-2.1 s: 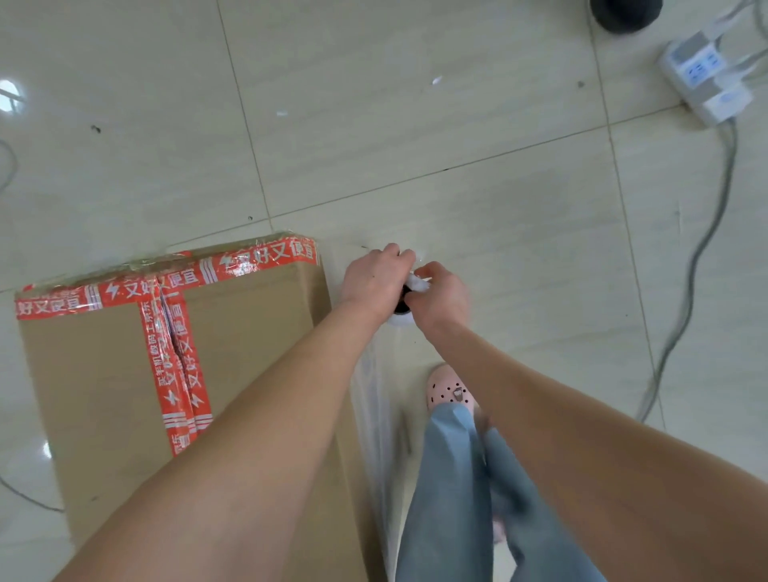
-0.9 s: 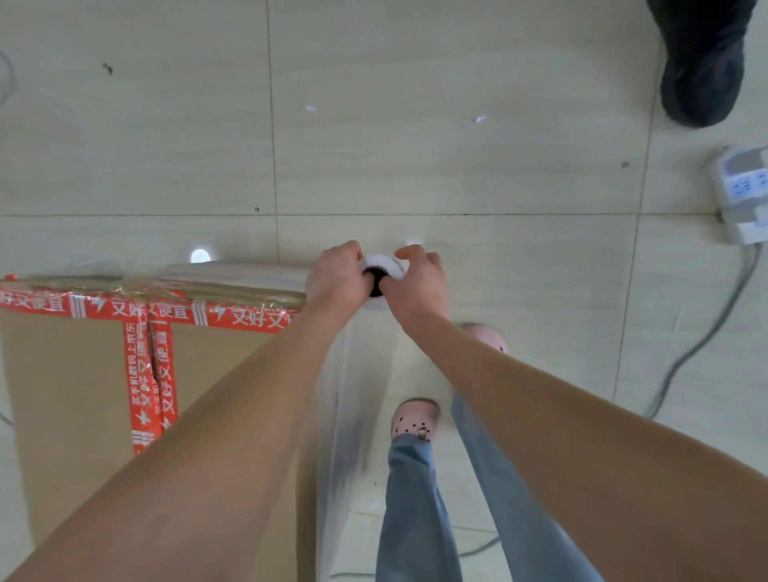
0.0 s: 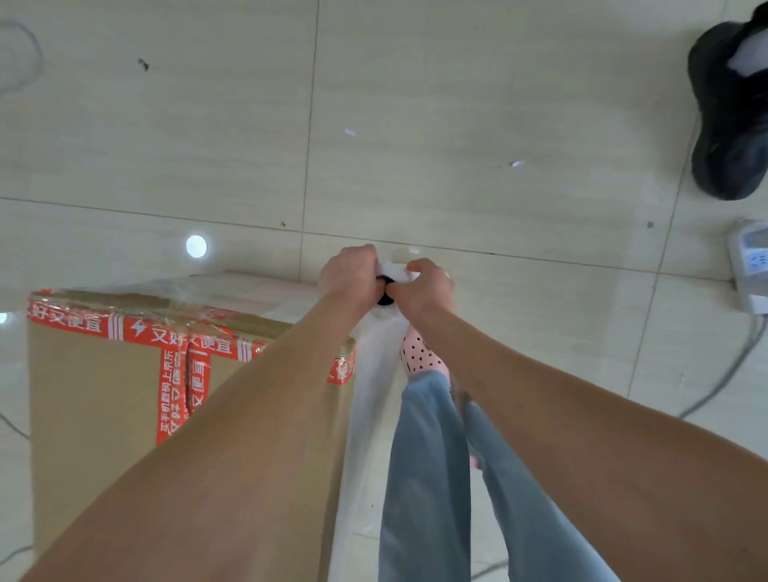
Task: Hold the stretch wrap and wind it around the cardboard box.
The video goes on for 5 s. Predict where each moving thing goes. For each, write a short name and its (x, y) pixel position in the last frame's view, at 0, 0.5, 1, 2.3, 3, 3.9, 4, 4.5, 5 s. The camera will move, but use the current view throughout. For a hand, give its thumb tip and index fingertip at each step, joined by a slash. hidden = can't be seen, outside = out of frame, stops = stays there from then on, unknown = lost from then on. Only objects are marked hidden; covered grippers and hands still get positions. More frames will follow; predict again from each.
roll of clear stretch wrap: (386, 289) (348, 256) (330, 236) (252, 205) (232, 198) (163, 183) (150, 185) (113, 201) (97, 198)
left hand: (373, 276)/(368, 267) (343, 250)/(336, 228) (315, 231)/(308, 233) (243, 213)/(236, 223) (211, 194)/(210, 193) (152, 191)/(151, 191) (146, 196)/(138, 197) (111, 203)/(102, 195) (87, 205)/(89, 206)
right hand: (396, 285)/(410, 261) (350, 252)/(370, 232) (336, 230)/(344, 207) (253, 197)/(266, 178) (226, 177)/(227, 172) (149, 164)/(153, 160) (134, 166)/(141, 156) (97, 183)/(103, 180) (81, 183)/(90, 186)

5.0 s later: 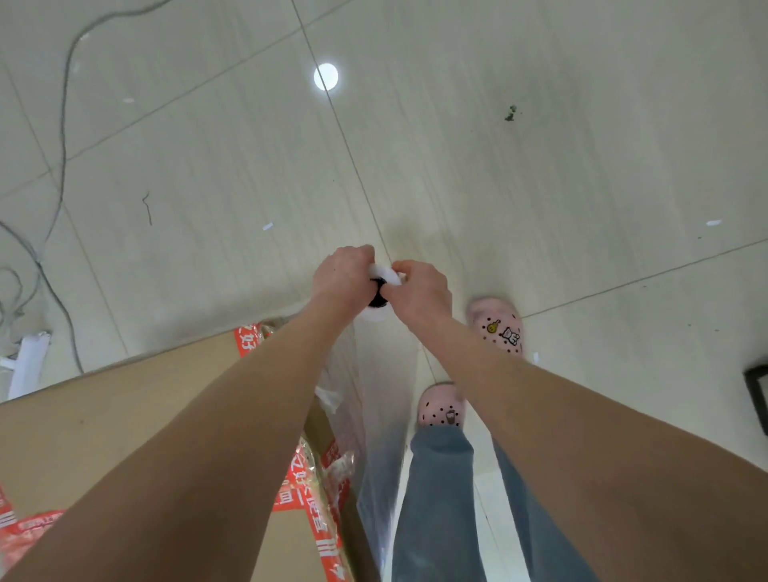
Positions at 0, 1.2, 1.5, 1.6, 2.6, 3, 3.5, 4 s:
roll of clear stretch wrap: (378, 292) (311, 241) (273, 220) (272, 221) (213, 218) (213, 215) (164, 204) (156, 203)
left hand: (365, 277)/(364, 272) (293, 232)/(288, 234) (266, 226)/(255, 239) (265, 222)/(260, 220) (206, 214)/(192, 199) (191, 206)/(194, 203) (159, 207)/(161, 224) (141, 205)/(139, 198)
right hand: (387, 288)/(386, 277) (311, 223)/(315, 208) (278, 209)/(281, 191) (274, 208)/(274, 191) (214, 202)/(214, 192) (211, 202)/(210, 194) (157, 187)/(158, 177) (140, 192)/(145, 189)

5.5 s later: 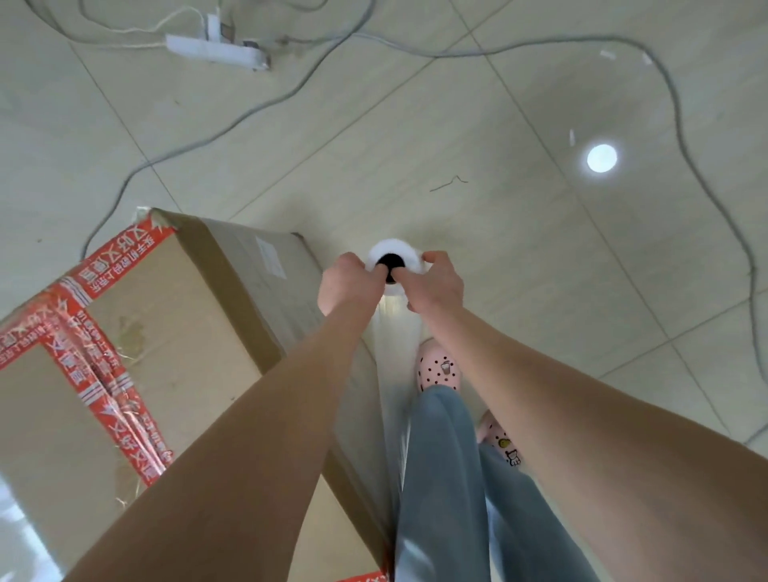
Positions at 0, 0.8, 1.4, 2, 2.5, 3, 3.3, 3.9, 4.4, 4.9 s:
roll of clear stretch wrap: (391, 269) (381, 230) (353, 201) (289, 163) (284, 157) (234, 138) (237, 134) (172, 122) (178, 145) (157, 146)
left hand: (379, 266)/(366, 279) (362, 220)/(360, 216) (339, 198)/(342, 175) (272, 163)/(261, 171) (260, 144)/(262, 140) (222, 141)/(207, 140) (215, 119)/(217, 114) (166, 129)/(155, 140) (160, 150)/(172, 157) (137, 149)/(145, 157)
right hand: (394, 267)/(420, 254) (388, 223)/(392, 204) (357, 202)/(348, 200) (293, 146)/(289, 134) (282, 138)/(288, 125) (239, 124)/(238, 115) (240, 116)/(235, 116) (173, 112)/(182, 104) (174, 135)/(182, 134) (151, 135)/(159, 126)

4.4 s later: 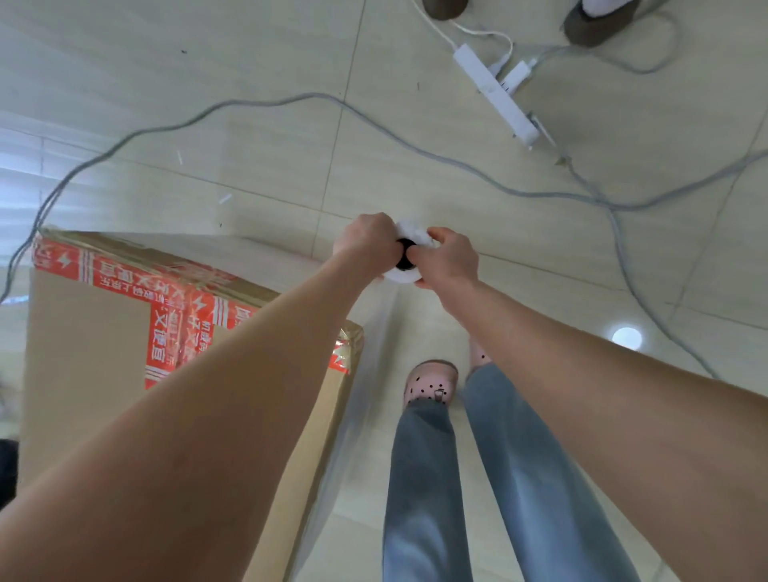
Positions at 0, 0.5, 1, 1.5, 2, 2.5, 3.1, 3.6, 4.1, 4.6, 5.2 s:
roll of clear stretch wrap: (404, 253) (388, 233) (381, 220) (371, 210) (371, 217) (369, 219) (358, 189) (312, 177) (315, 167) (231, 150) (210, 144)
left hand: (388, 242)/(389, 250) (371, 226)/(368, 219) (364, 217)/(368, 225) (353, 208)/(355, 217) (351, 212)/(361, 208) (352, 209)/(348, 202) (338, 172)/(339, 141) (304, 176)/(294, 187) (291, 162)/(305, 164) (225, 155)/(233, 170) (190, 147)/(199, 147)
right hand: (413, 253)/(416, 242) (395, 234)/(405, 211) (388, 225)/(388, 199) (379, 217)/(377, 195) (380, 226)/(374, 220) (374, 218)/(373, 193) (358, 175)/(358, 158) (317, 162)/(327, 144) (313, 152)/(310, 140) (230, 137)/(242, 126) (208, 135)/(212, 135)

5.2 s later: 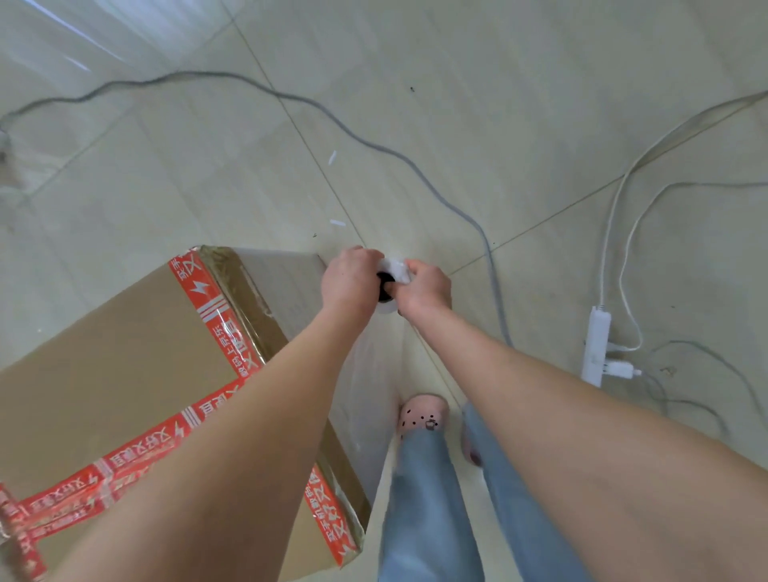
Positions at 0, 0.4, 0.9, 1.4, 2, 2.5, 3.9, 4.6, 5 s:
roll of clear stretch wrap: (386, 286) (386, 282) (335, 229) (331, 221) (296, 207) (285, 182) (217, 159) (172, 138) (156, 147)
left hand: (371, 277)/(375, 273) (371, 264)/(374, 252) (329, 229)/(318, 242) (313, 208)/(310, 203) (285, 190)/(290, 173) (265, 174)/(261, 177) (213, 156)/(206, 166) (155, 148)/(175, 153) (143, 160)/(161, 165)
right hand: (392, 284)/(393, 277) (391, 281)/(382, 281) (346, 230)/(348, 221) (334, 210)/(336, 197) (298, 195)/(297, 195) (287, 171)/(293, 156) (211, 141)/(209, 134) (172, 128)/(173, 135) (154, 135)/(155, 141)

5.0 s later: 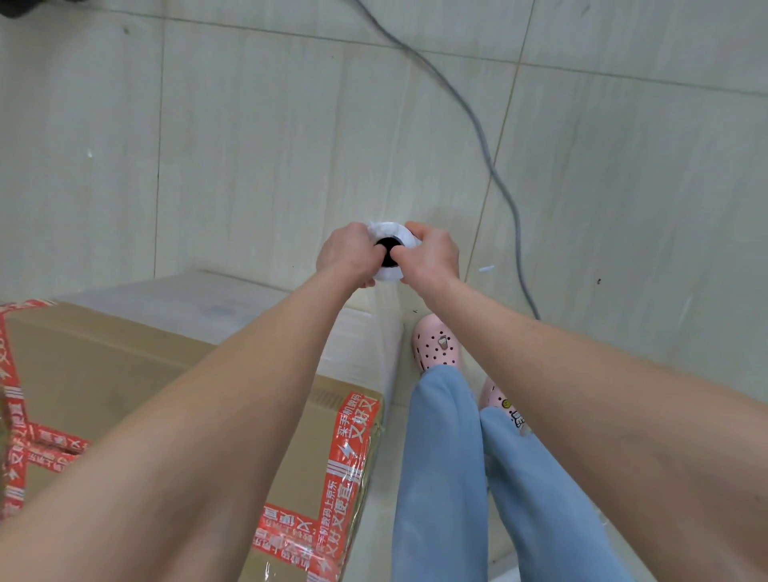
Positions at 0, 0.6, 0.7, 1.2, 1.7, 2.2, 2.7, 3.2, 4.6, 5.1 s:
roll of clear stretch wrap: (389, 251) (369, 246) (363, 240) (336, 222) (306, 213) (258, 247) (259, 244) (234, 237) (179, 225) (142, 222)
left hand: (368, 250)/(374, 251) (351, 239)/(356, 240) (344, 234)/(342, 239) (327, 218)/(330, 215) (291, 213)/(286, 218) (248, 249)/(240, 255) (249, 243)/(237, 228) (215, 239)/(213, 243) (175, 236)/(179, 244) (129, 231)/(128, 239)
right hand: (401, 255)/(394, 250) (375, 241)/(382, 214) (371, 233)/(385, 206) (342, 210)/(347, 189) (312, 205)/(325, 179) (259, 239)/(268, 216) (259, 236)/(257, 227) (228, 226)/(240, 203) (168, 216)/(184, 210) (127, 218)/(151, 194)

